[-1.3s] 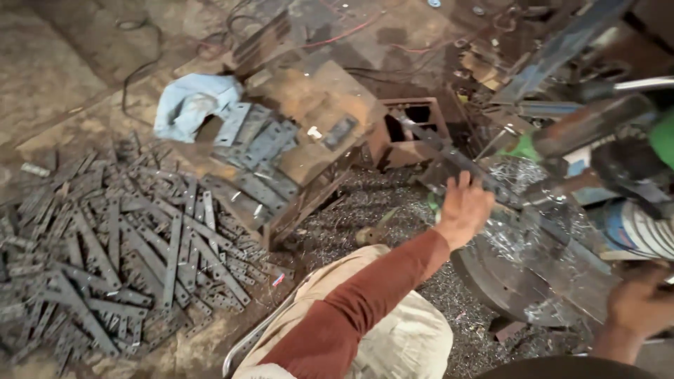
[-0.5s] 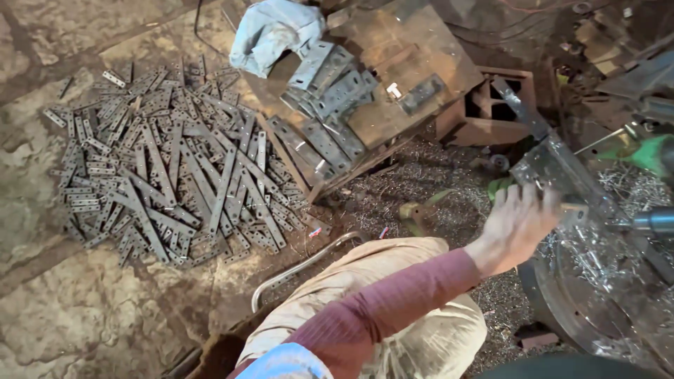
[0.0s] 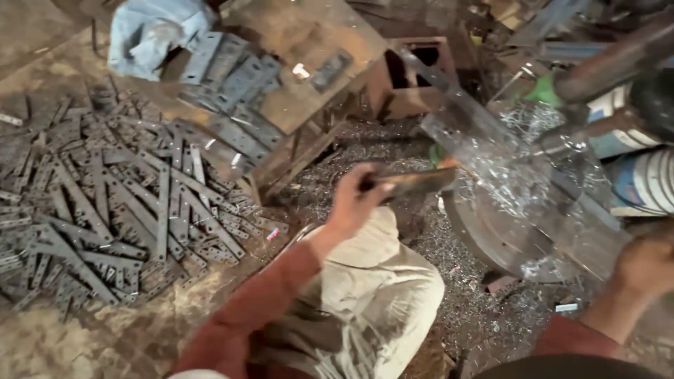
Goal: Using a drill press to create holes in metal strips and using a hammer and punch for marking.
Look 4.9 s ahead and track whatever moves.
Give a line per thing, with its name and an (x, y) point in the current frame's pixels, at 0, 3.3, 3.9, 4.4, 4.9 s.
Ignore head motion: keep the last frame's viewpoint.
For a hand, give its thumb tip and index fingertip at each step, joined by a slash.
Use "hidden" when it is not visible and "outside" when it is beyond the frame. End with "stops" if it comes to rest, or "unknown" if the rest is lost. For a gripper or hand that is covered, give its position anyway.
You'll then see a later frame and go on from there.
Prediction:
rusty metal strip with white mark: (409, 180) (290, 85) stops
dark metal strip with holes: hidden (281, 152) (475, 175) (513, 178) (523, 176)
left hand: (389, 187)/(384, 170) (261, 165)/(266, 142) (454, 183)/(465, 164) (497, 175)/(501, 166) (508, 175)/(503, 157)

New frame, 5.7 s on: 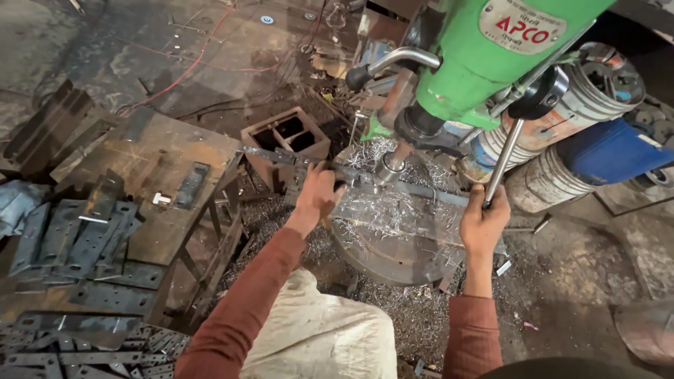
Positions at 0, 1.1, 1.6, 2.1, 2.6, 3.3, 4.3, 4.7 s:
dark metal strip with holes: (353, 179) (351, 178) (350, 177) (349, 178) (350, 181) (354, 189) (366, 190) (366, 191)
steel feed lever of the drill press: (503, 161) (504, 156) (503, 155) (505, 154) (502, 157) (508, 179) (505, 169) (504, 168)
left hand: (343, 189)/(340, 180) (343, 188)/(337, 185) (341, 188)/(337, 185) (340, 187)/(334, 182) (339, 191)/(332, 186) (341, 199)/(339, 194) (357, 199)/(352, 186) (358, 198)/(352, 187)
right hand: (481, 185)/(478, 194) (478, 182)/(474, 187) (476, 176)/(473, 190) (479, 175)/(474, 177) (479, 172)/(474, 179) (487, 206)/(484, 210) (483, 193)/(478, 201) (480, 193)/(477, 202)

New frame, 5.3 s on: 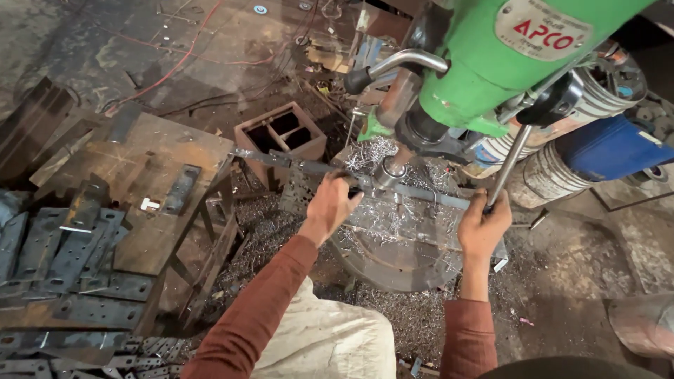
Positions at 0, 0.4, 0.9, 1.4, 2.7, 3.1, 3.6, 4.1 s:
dark metal strip with holes: (369, 186) (370, 183) (371, 184) (374, 186) (373, 185) (373, 186) (371, 198) (344, 188)
steel feed lever of the drill press: (508, 166) (510, 159) (515, 166) (516, 165) (509, 160) (505, 159) (516, 170) (522, 173)
left hand: (361, 194)/(354, 186) (363, 192)/(354, 184) (363, 192)/(357, 182) (365, 193)/(359, 182) (363, 196)/(354, 185) (361, 197)/(357, 186) (356, 203)/(354, 199) (321, 201)/(325, 180)
right hand: (483, 190)/(480, 199) (483, 179)/(480, 188) (485, 187)/(481, 198) (487, 186)/(483, 195) (485, 171)/(482, 174) (481, 168)/(477, 173) (490, 197)/(487, 204) (495, 201)/(494, 206)

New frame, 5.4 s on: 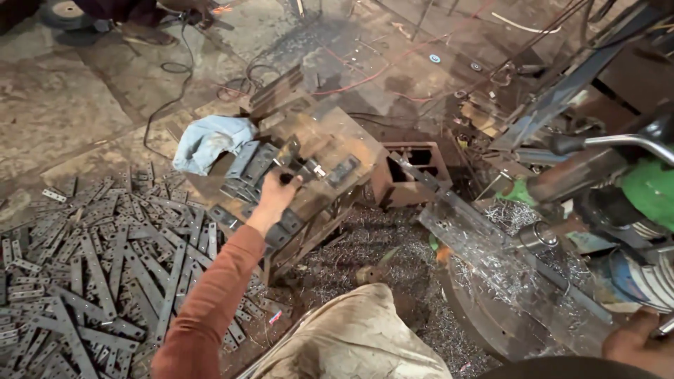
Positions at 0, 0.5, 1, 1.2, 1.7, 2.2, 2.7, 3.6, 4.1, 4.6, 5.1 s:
dark metal strip with two white marks: (230, 222) (233, 236) (229, 224) (235, 245) (338, 220) (466, 228) (473, 228) (476, 224) stops
steel feed lever of the drill press: (663, 327) outside outside outside outside outside outside outside outside outside (671, 273)
left hand: (300, 177)/(298, 176) (246, 192)/(240, 180) (204, 219)/(214, 210) (208, 247)/(211, 231) (313, 219)/(315, 206) (451, 225)/(445, 203) (461, 225)/(456, 214) (468, 218)/(466, 205) (466, 218)/(461, 210) (472, 214)/(466, 201) (472, 213)/(467, 202)

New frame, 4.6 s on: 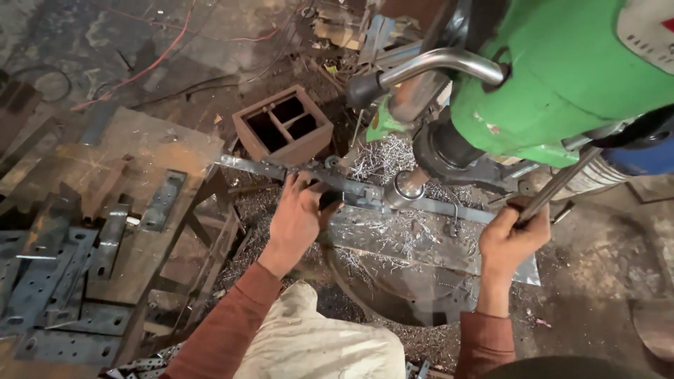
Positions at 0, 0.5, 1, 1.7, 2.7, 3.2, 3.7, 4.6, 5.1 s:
dark metal strip with two white marks: (353, 199) (353, 199) (352, 206) (373, 217) (377, 212) (389, 215) stops
steel feed lever of the drill press: (556, 184) (549, 182) (559, 197) (563, 206) (558, 199) stops
left hand: (338, 202)/(324, 189) (337, 201)/(328, 187) (333, 207)/(326, 196) (347, 220)/(341, 207) (347, 219)/(343, 209) (368, 220)/(359, 200) stops
right hand: (516, 208)/(512, 203) (514, 201)/(511, 198) (523, 233)/(520, 224) (525, 247)/(520, 241) (522, 242)/(519, 236) (519, 243)/(515, 238) (520, 239)/(516, 234) (519, 233)/(514, 229) (520, 232)/(513, 227)

